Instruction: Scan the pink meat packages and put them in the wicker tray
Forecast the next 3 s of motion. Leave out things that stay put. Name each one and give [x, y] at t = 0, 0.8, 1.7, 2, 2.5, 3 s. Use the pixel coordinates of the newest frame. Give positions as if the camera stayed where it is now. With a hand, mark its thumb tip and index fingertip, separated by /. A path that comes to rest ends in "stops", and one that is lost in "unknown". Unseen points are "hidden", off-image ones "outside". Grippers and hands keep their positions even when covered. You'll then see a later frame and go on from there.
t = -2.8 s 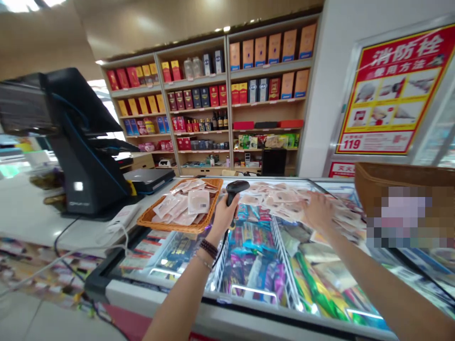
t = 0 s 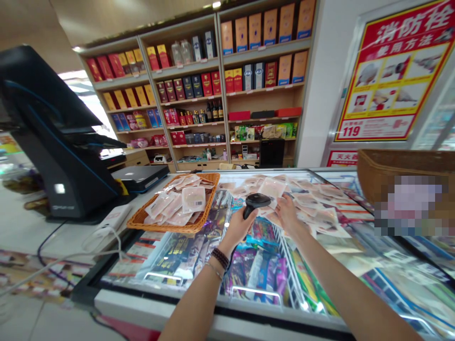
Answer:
black handheld barcode scanner: [256, 202] [202, 187] [182, 187] [243, 187] [247, 195] [251, 198]
pink meat package: [271, 191] [235, 184] [203, 183] [187, 183] stops
pink meat package: hidden hidden hidden hidden [282, 205] [294, 197]
left hand: [260, 209]/[252, 219] [207, 194]/[205, 203] [189, 192]/[187, 206] [250, 192]/[242, 202] [252, 201]/[246, 211] [256, 204]/[249, 214]
right hand: [274, 195]/[280, 195] [241, 184]/[244, 182] [249, 179]/[250, 178] [281, 203]/[287, 200] unknown

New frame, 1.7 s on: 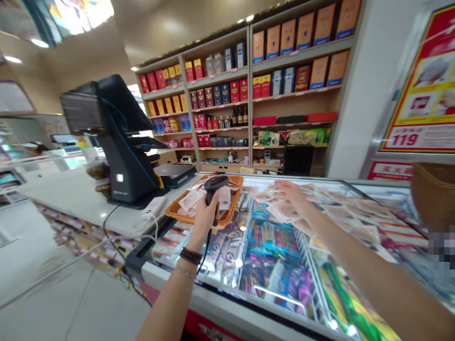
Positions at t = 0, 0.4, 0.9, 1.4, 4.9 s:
black handheld barcode scanner: [215, 185] [271, 191] [273, 200] [278, 202] [286, 211]
pink meat package: [231, 184] [217, 182] [217, 182] [217, 182] hidden
pink meat package: hidden hidden [311, 213] [325, 207] [216, 185]
left hand: [221, 190]/[217, 202] [277, 196]/[268, 206] [279, 206]/[271, 215] [283, 209]/[274, 218] [292, 218]/[281, 226]
right hand: [275, 184]/[276, 183] [308, 212]/[315, 211] unknown

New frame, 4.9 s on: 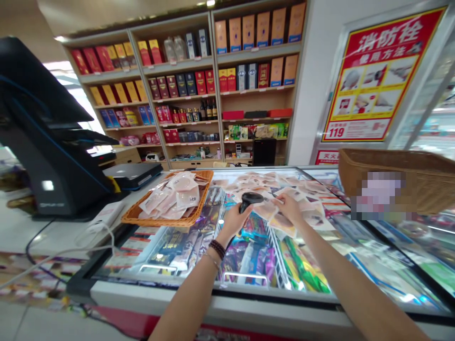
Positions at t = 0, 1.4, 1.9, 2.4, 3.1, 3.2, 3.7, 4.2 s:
black handheld barcode scanner: [250, 199] [226, 185] [140, 179] [152, 188] [244, 195] stops
pink meat package: [267, 205] [268, 190] [194, 169] [184, 183] stops
pink meat package: hidden hidden hidden hidden [267, 199] [269, 196] [271, 187] [266, 192]
left hand: [255, 204]/[247, 213] [230, 189]/[226, 200] [146, 182]/[147, 197] [160, 191]/[158, 206] [249, 197]/[244, 206] stops
right hand: [270, 198]/[276, 202] [273, 181]/[275, 186] [199, 169]/[203, 166] [217, 175]/[220, 175] [264, 204]/[272, 202] [267, 201]/[272, 198] [274, 190]/[274, 192] [270, 193]/[269, 195]

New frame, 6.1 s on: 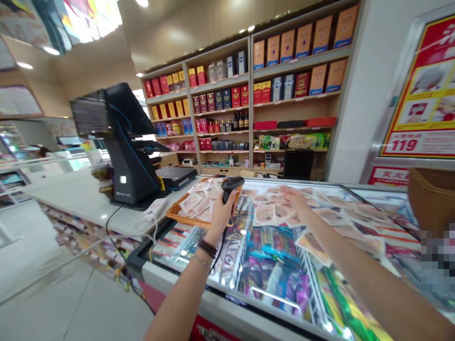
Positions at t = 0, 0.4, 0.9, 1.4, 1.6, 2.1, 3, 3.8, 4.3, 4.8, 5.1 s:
black handheld barcode scanner: hidden [272, 197] [272, 207] [279, 208] [282, 209] [284, 210] [288, 211] [218, 180] [195, 184] [243, 180] [266, 194]
pink meat package: [314, 246] [317, 244] [305, 216] [316, 204] [302, 206] [296, 206] [298, 204] [236, 178] [221, 189] stops
pink meat package: hidden hidden hidden hidden hidden hidden hidden hidden hidden [283, 210] [291, 215]
right hand: [280, 191]/[280, 192] [316, 233]/[319, 224] [312, 208]/[321, 215] [320, 207]/[325, 206] [305, 211]/[311, 212] [297, 210]/[303, 210] [300, 209]/[305, 210] [238, 179]/[244, 179] unknown

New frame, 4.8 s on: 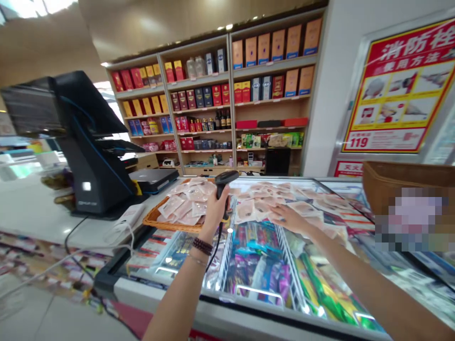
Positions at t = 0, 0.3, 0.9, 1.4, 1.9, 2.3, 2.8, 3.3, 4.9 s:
black handheld barcode scanner: [225, 180] [248, 193] [245, 199] [262, 205] [260, 205] [259, 205] [206, 182] [167, 185] [264, 210]
pink meat package: [265, 206] [272, 210] [276, 206] [281, 203] [281, 197] [279, 197] [240, 186] [190, 190] [202, 192]
left hand: [232, 184]/[227, 196] [255, 196]/[247, 206] [251, 203]/[246, 214] [268, 213]/[260, 220] [265, 212]/[257, 221] [265, 212]/[256, 220] [211, 185]/[208, 199] [173, 188]/[172, 202] [268, 217]/[260, 226]
right hand: [273, 220]/[272, 214] [271, 211]/[278, 218] [286, 199]/[287, 206] [287, 197]/[293, 204] [287, 197]/[293, 202] [288, 194]/[294, 201] [243, 189]/[250, 186] [190, 193]/[191, 186] unknown

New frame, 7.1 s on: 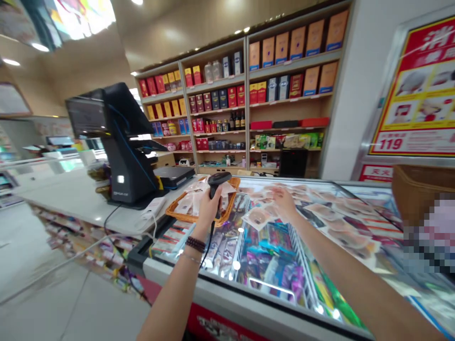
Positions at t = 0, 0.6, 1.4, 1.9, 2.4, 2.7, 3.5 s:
black handheld barcode scanner: [218, 181] [269, 205] [275, 207] [262, 195] [202, 178] [186, 182] [256, 194]
pink meat package: hidden [292, 210] [293, 211] [290, 204] [228, 183] [208, 203] [212, 201]
left hand: [224, 185]/[219, 197] [276, 209]/[267, 218] [281, 213]/[272, 222] [267, 200]/[260, 209] [208, 181]/[203, 193] [191, 186]/[189, 197] [262, 199]/[255, 208]
right hand: [269, 191]/[270, 191] [288, 216]/[296, 211] [292, 212]/[295, 206] [291, 204]/[297, 200] [233, 184]/[234, 177] [222, 196]/[220, 189] [276, 218]/[282, 211]

